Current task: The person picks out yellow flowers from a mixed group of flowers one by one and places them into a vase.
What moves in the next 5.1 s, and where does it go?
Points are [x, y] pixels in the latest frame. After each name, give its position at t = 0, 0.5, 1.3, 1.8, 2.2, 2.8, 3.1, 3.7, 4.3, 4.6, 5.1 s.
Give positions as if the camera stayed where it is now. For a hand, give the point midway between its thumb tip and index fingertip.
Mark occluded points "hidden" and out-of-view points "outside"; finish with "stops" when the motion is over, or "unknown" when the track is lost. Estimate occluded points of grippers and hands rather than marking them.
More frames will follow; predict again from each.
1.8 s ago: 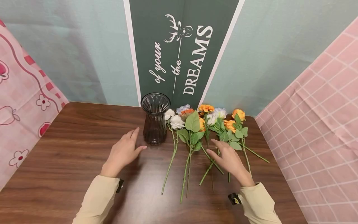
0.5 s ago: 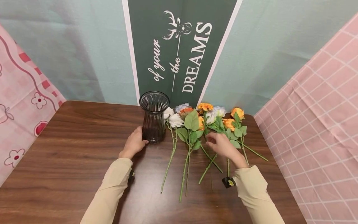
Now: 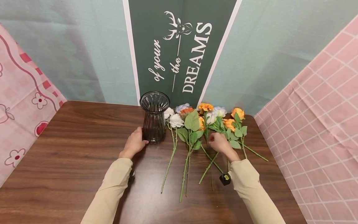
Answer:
yellow-orange carnation: [206, 126] [206, 126] [206, 127] [207, 126] [209, 124] [217, 116] [218, 116] [220, 117] [221, 118] [224, 116] [227, 112]
right hand: [213, 143] [212, 145] [212, 144] [215, 145] [216, 144] [218, 138] [215, 136] [213, 135] [213, 133] [213, 130] [212, 125]

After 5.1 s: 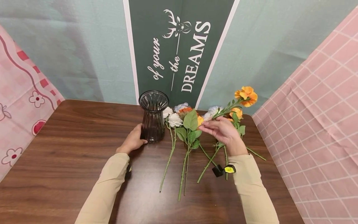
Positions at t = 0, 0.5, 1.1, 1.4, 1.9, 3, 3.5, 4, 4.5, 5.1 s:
yellow-orange carnation: [225, 110] [229, 104] [233, 92] [234, 82] [234, 72] [211, 83] [206, 83] [205, 85] [204, 85] [188, 88]
right hand: [210, 124] [211, 116] [213, 103] [211, 90] [205, 79] [184, 94] [179, 97] [182, 98] [189, 94] [177, 100]

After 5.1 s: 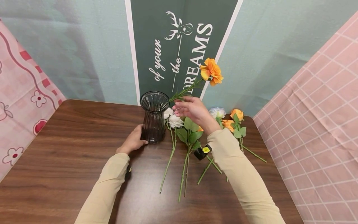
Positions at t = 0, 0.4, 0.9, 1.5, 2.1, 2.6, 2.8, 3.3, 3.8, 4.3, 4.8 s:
red-orange sunflower with large leaves: [189, 134] [189, 134] [189, 134] [189, 134] [189, 133] [189, 133] [189, 133] [191, 132] [193, 129] [201, 127] [210, 126]
right hand: [179, 101] [183, 106] [193, 121] [195, 138] [194, 140] [193, 143] [192, 143] [193, 141] [195, 135] [202, 133] [211, 132]

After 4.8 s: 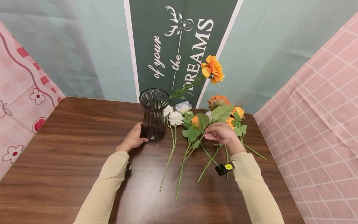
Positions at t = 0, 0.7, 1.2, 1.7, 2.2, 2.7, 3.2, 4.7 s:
red-orange sunflower with large leaves: [210, 124] [217, 123] [220, 121] [222, 120] [223, 118] [225, 117] [229, 111] [216, 87]
right hand: [211, 130] [217, 127] [220, 124] [221, 123] [222, 122] [225, 119] [227, 111] [212, 88]

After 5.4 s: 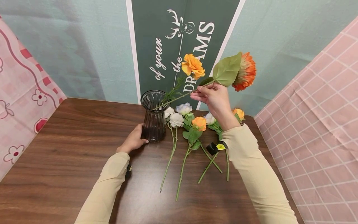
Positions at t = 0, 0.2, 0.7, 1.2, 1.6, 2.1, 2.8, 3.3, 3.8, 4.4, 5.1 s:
red-orange sunflower with large leaves: [207, 85] [205, 85] [194, 85] [188, 86] [184, 86] stops
right hand: [203, 86] [200, 86] [192, 90] [189, 93] [186, 92] [184, 95] [194, 111] [199, 128] [197, 142] [195, 150] [193, 151]

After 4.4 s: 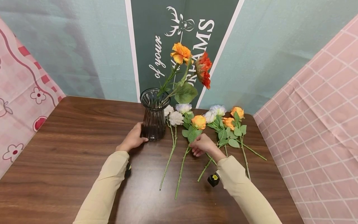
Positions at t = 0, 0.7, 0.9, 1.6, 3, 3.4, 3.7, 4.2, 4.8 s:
yellow rose: [189, 146] [189, 146] [188, 146] [188, 146] [185, 144] [185, 143] [187, 141] [190, 138] [199, 131]
right hand: [194, 148] [193, 150] [193, 151] [193, 155] [186, 148] [186, 148] [188, 147] [194, 141] [200, 133]

